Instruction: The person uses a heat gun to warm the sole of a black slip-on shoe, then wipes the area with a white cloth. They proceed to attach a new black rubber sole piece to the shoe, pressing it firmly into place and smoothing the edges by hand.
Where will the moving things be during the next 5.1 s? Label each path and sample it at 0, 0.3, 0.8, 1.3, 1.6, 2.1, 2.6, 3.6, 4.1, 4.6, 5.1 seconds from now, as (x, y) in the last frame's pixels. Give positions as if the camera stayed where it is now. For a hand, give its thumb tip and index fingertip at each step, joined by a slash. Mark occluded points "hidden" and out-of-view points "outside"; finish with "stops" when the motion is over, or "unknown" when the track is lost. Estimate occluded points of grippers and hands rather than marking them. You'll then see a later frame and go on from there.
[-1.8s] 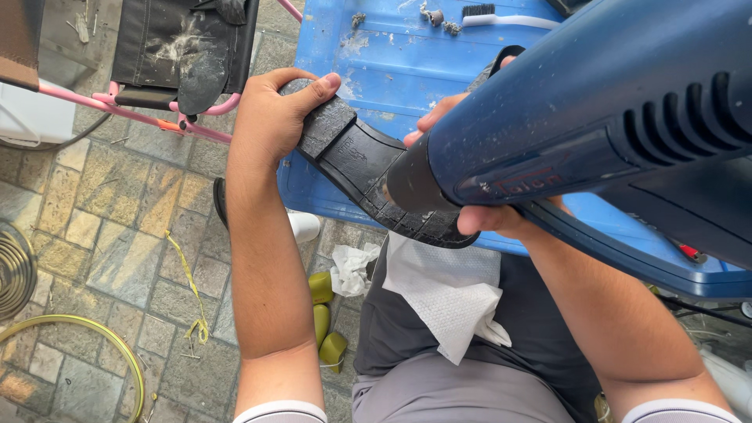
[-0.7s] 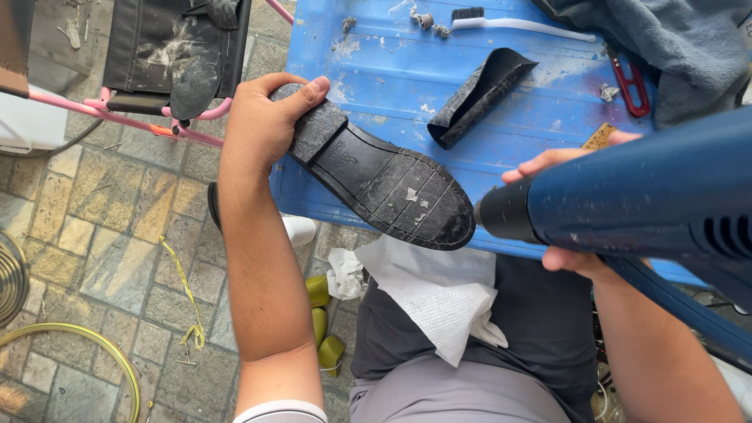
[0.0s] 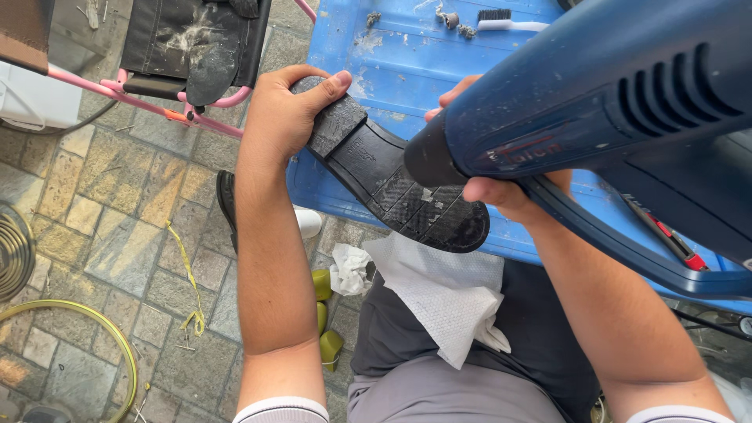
blue heat gun: (611, 106) (590, 118) (618, 212) (674, 233) (651, 162) (605, 152) (683, 234) (687, 241) (638, 193) (667, 216) outside
black slip-on shoe with worn sole: (388, 174) (375, 167) (378, 166) (388, 171) (389, 172) (372, 162) (388, 167) (387, 179) (391, 174) stops
left hand: (347, 79)/(337, 89) (347, 77)/(337, 90) (342, 77)/(334, 87) (345, 78)/(336, 88) (345, 79)/(337, 90) (345, 79)/(335, 90) (345, 79)/(337, 90) (313, 107)/(303, 76) (295, 146)/(265, 103) (502, 268)/(492, 89) (665, 294)/(666, 87)
right hand: (466, 192)/(480, 96) (437, 216)/(444, 120) (489, 297)/(523, 153) (546, 273)/(644, 161) (503, 215)/(605, 93) (464, 248)/(513, 96) (544, 274)/(620, 164) (586, 280)/(693, 163) (519, 291)/(550, 141) (530, 264)/(613, 115) (547, 361)/(573, 316)

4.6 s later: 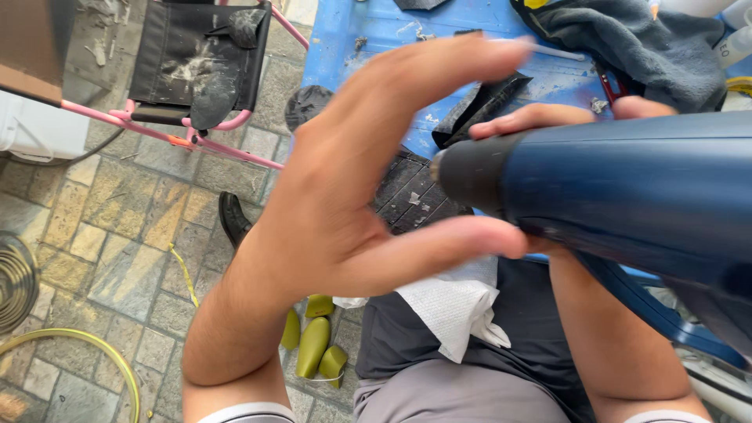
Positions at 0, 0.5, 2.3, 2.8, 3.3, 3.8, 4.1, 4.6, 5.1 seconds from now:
blue heat gun: (646, 194) (717, 140) (744, 413) hidden hidden hidden hidden hidden hidden
white textured cloth: (452, 305) (452, 305) (452, 305) (452, 305) (435, 296) (446, 336) (520, 347) (472, 263) (425, 271)
left hand: (487, 250)/(460, 80) (645, 267)/(626, 69) (405, 293)/(397, 270) (420, 293)/(410, 291) (391, 309)/(398, 277) outside outside/(438, 402) (384, 266)/(375, 266) (310, 283)/(303, 275)
right hand: (521, 250)/(589, 102) (550, 350)/(573, 303) outside (582, 403)/(613, 408) (592, 400)/(613, 406) (619, 375)/(628, 385) (590, 373)/(568, 347) (521, 205)/(522, 220) (519, 271)/(487, 224)

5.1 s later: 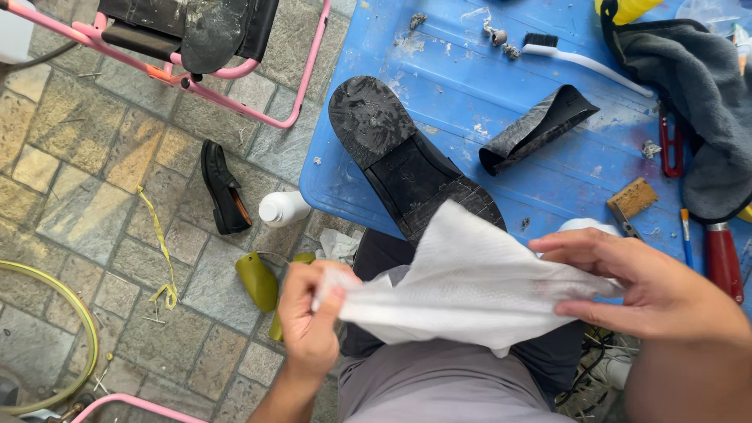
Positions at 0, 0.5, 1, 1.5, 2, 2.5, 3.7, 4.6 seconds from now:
black slip-on shoe with worn sole: (408, 172) (408, 172) (408, 172) (408, 172) (408, 172) (408, 172) (446, 187) (445, 191)
white textured cloth: (464, 288) (490, 324) (522, 293) (500, 291) (491, 290) (489, 283) (467, 314) (455, 369)
black rubber sole piece: (537, 129) (537, 129) (537, 129) (537, 129) (537, 129) (537, 129) (537, 129) (635, 185)
left hand: (342, 288)/(332, 275) (443, 349)/(440, 328) (435, 273)/(421, 269) (414, 257)/(397, 256) (411, 254)/(401, 250) (405, 245)/(395, 241) (428, 273)/(415, 238) (523, 323)/(507, 288)
right hand: (566, 309)/(541, 252) (562, 351)/(542, 311) (577, 201)/(574, 192) (575, 177)/(591, 168) (566, 191)/(551, 176) (552, 200)/(560, 173) (488, 296)/(531, 215) (643, 208)/(683, 171)

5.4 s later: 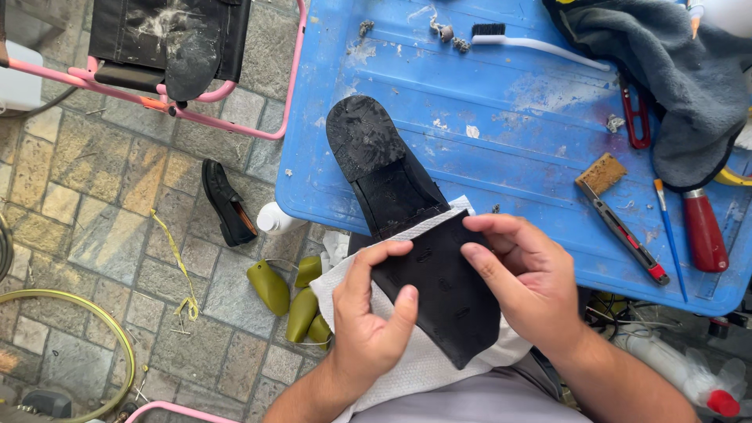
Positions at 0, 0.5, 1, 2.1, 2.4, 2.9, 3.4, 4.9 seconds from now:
white textured cloth: (423, 358) (423, 358) (423, 358) (438, 314) (434, 316) (425, 361) stops
black rubber sole piece: (447, 288) (432, 285) (440, 283) (510, 263) (483, 270) (429, 299) (440, 287) (433, 271)
left hand: (412, 288)/(402, 247) (394, 275)/(389, 246) (401, 278)/(385, 247) (427, 291)/(403, 290) (417, 303)/(413, 291) (417, 301)/(398, 277) (385, 279)/(376, 256) (403, 297)/(385, 255)
right hand: (474, 253)/(470, 223) (456, 238)/(450, 225) (470, 235)/(472, 219) (498, 217)/(493, 204) (465, 254)/(481, 192) (436, 271)/(443, 237) (469, 238)/(474, 219) (447, 262)/(468, 206)

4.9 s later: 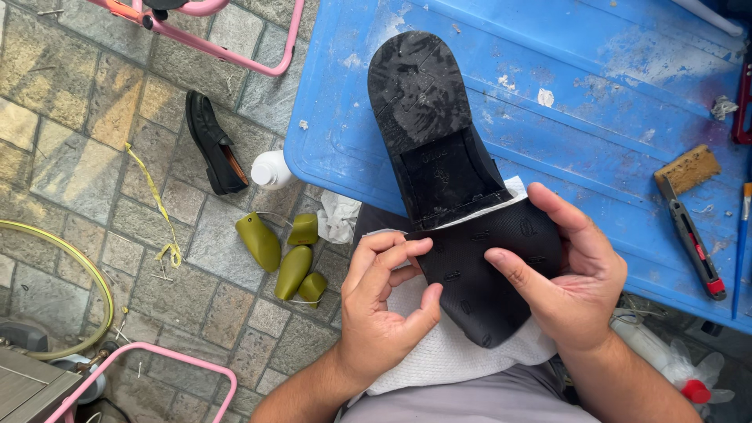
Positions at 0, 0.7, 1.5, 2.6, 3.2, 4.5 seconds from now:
left hand: (441, 289)/(427, 241) (425, 264)/(415, 246) (412, 244)/(414, 237) (415, 246)/(413, 242) (418, 241)/(407, 229) (428, 241)/(403, 238)
right hand: (497, 255)/(536, 191) (503, 255)/(547, 193) (509, 254)/(546, 201) (509, 260)/(548, 209) (505, 263)/(542, 212) (505, 245)/(532, 211)

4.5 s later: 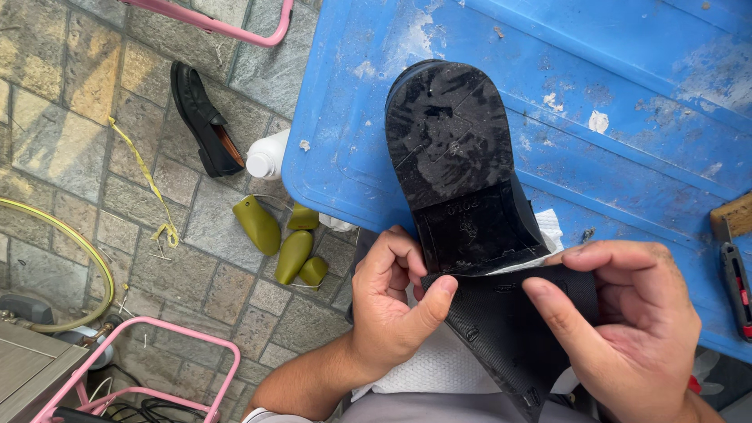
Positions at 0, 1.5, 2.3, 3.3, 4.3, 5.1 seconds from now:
left hand: (450, 282)/(418, 272) (459, 271)/(419, 270) (468, 276)/(411, 275) (479, 267)/(421, 257) (484, 264)/(421, 254) (482, 264)/(427, 245)
right hand: (539, 291)/(580, 257) (529, 269)/(572, 251) (516, 268)/(555, 255) (512, 260)/(550, 244) (537, 253)/(540, 239) (520, 249)/(535, 240)

